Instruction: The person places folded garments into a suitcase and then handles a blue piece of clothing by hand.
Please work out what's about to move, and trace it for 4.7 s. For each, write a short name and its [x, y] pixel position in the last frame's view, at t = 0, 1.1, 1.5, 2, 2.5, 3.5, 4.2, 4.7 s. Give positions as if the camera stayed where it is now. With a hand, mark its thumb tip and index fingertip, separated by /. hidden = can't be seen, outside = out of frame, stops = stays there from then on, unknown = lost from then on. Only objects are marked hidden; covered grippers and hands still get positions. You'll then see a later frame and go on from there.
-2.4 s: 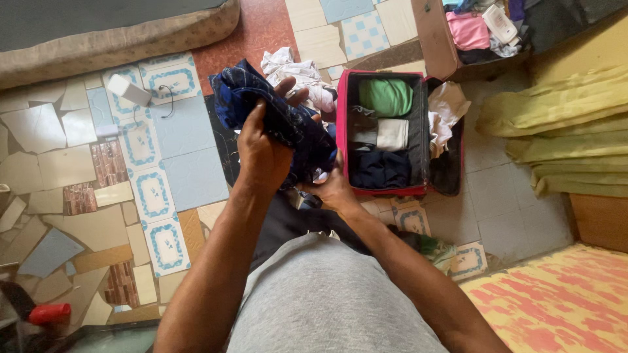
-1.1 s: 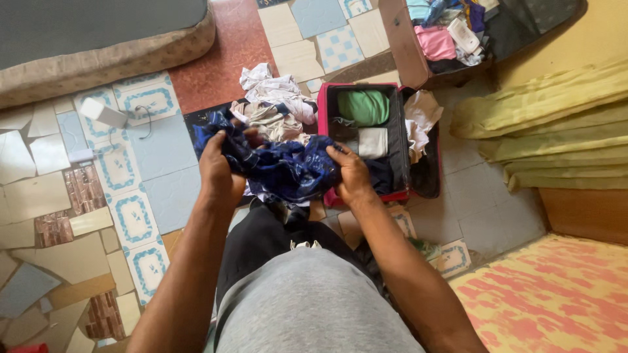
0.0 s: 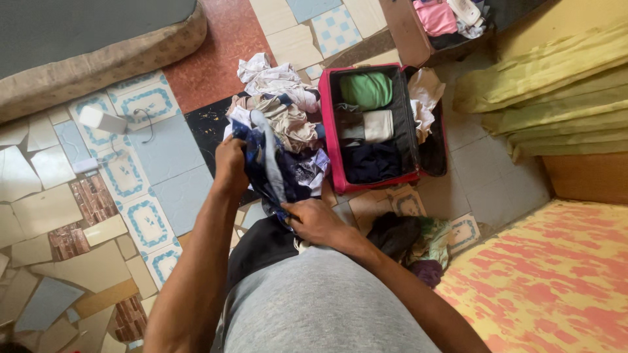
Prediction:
blue patterned shirt: [265, 167] [279, 147] [264, 150] [274, 160] [295, 170] [305, 166] [287, 166] [298, 184]
left hand: [246, 143]/[253, 134] [240, 130]/[238, 127] [252, 131]/[259, 128] [271, 138]/[284, 134] [277, 159]/[275, 151] [291, 173]/[291, 173] [289, 160]/[294, 165] [282, 169]/[291, 177]
right hand: [286, 221]/[281, 206] [319, 147]/[319, 141] [308, 191]/[294, 178] [305, 181]/[315, 154] [327, 151]/[309, 151] [327, 162]/[326, 164] [304, 186]/[300, 167] [311, 179]/[311, 184]

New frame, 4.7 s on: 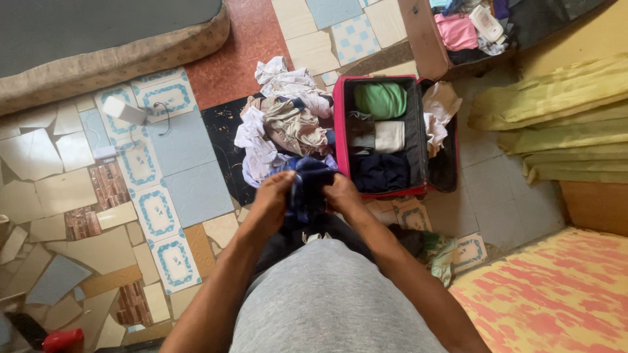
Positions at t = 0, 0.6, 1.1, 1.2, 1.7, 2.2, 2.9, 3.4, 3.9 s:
blue patterned shirt: [307, 188] [303, 193] [299, 180] [303, 180] [300, 178] [315, 166] [318, 171] stops
left hand: [293, 173]/[301, 181] [318, 181]/[327, 187] [309, 168]/[313, 178] [315, 170]/[318, 183] [297, 161]/[282, 151] [308, 187]/[316, 178] [305, 177]/[302, 173] [315, 181]/[304, 178] [309, 176]/[305, 168]
right hand: [320, 185]/[320, 190] [317, 194]/[316, 195] [310, 188]/[311, 191] [309, 184]/[309, 186] [317, 185]/[317, 189] [339, 168]/[347, 174] [341, 173]/[345, 177] [333, 162]/[328, 161] [324, 185]/[325, 177]

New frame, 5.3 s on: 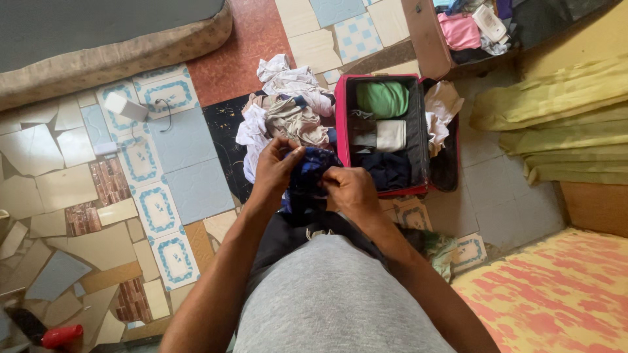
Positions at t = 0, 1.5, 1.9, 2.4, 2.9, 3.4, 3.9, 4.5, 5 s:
blue patterned shirt: [310, 174] [321, 159] [317, 163] [308, 176] [307, 172] [309, 182] [312, 170] [319, 177] [319, 174]
left hand: [302, 149]/[298, 148] [314, 163]/[306, 158] [313, 179]/[320, 171] [292, 163]/[295, 163] [295, 158]/[300, 159] [310, 173]/[316, 177] [310, 144]/[309, 140] [314, 178]/[318, 170] [309, 169]/[308, 165]
right hand: [325, 182]/[323, 178] [335, 159]/[340, 161] [327, 175]/[324, 164] [334, 181]/[336, 178] [326, 185]/[317, 180] [324, 189]/[325, 186] [347, 163]/[347, 165] [336, 177]/[341, 176] [335, 186]/[337, 170]

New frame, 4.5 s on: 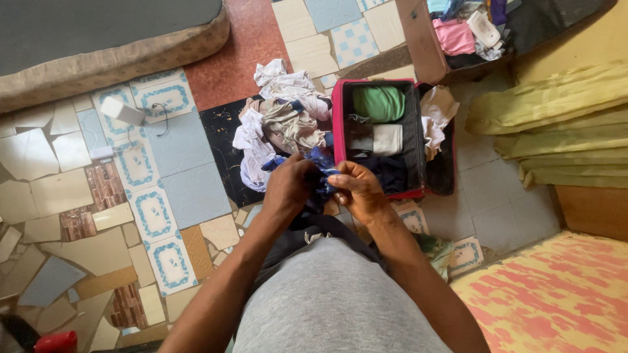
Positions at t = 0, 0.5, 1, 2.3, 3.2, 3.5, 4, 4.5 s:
blue patterned shirt: [318, 176] [318, 173] [309, 166] [325, 163] [305, 155] [300, 156] [321, 167] [335, 178]
left hand: [312, 177]/[317, 169] [308, 169]/[306, 164] [297, 158]/[304, 167] [306, 185]/[300, 153] [305, 144]/[314, 139] [279, 179]/[284, 150] [304, 173]/[305, 155] [315, 179]/[320, 159]
right hand: [334, 177]/[340, 176] [333, 185]/[336, 169] [329, 175]/[325, 157] [355, 151]/[344, 143] [305, 175]/[302, 172] [338, 142]/[320, 143] [355, 139]/[331, 142] [371, 147]/[354, 153]

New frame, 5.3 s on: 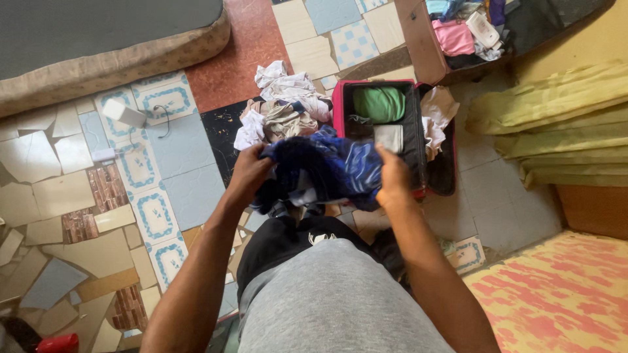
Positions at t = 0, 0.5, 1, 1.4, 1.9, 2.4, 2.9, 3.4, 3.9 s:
blue patterned shirt: [322, 170] [308, 175] [321, 151] [316, 139] [297, 141] [303, 162] [302, 154] [315, 126] [306, 137]
left hand: [275, 160]/[278, 157] [327, 148]/[322, 125] [287, 155]/[291, 136] [264, 127]/[261, 109] [260, 108]/[268, 104] [307, 131]/[314, 122] [294, 122]/[296, 104] [322, 166]/[306, 138] [286, 130]/[291, 127]
right hand: [378, 142]/[369, 146] [315, 155]/[310, 146] [358, 132]/[350, 129] [372, 135]/[370, 126] [346, 158]/[343, 152] [306, 157]/[304, 149] [305, 183]/[303, 169] [323, 137]/[319, 130] [326, 137]/[345, 139]

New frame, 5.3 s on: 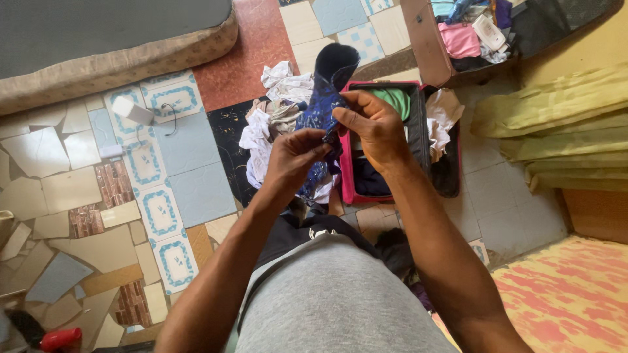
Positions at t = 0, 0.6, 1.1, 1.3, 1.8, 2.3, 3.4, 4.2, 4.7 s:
blue patterned shirt: [321, 123] [319, 130] [329, 129] [328, 128] [327, 131] [331, 129] [333, 137] [330, 134] [336, 135]
left hand: [328, 147]/[330, 138] [329, 149]/[328, 143] [326, 152]/[331, 145] [325, 151]/[330, 146] [329, 150]/[331, 149] [332, 154]/[327, 148] [330, 163]/[329, 159] [318, 161]/[319, 160] [322, 160]/[323, 159]
right hand: [338, 110]/[336, 100] [333, 149]/[338, 142] [354, 147]/[346, 139] [355, 145]/[345, 135] [343, 150]/[339, 142] [345, 155]/[341, 148] [339, 157]/[338, 158] [333, 164]/[332, 164] [333, 159]/[330, 160]

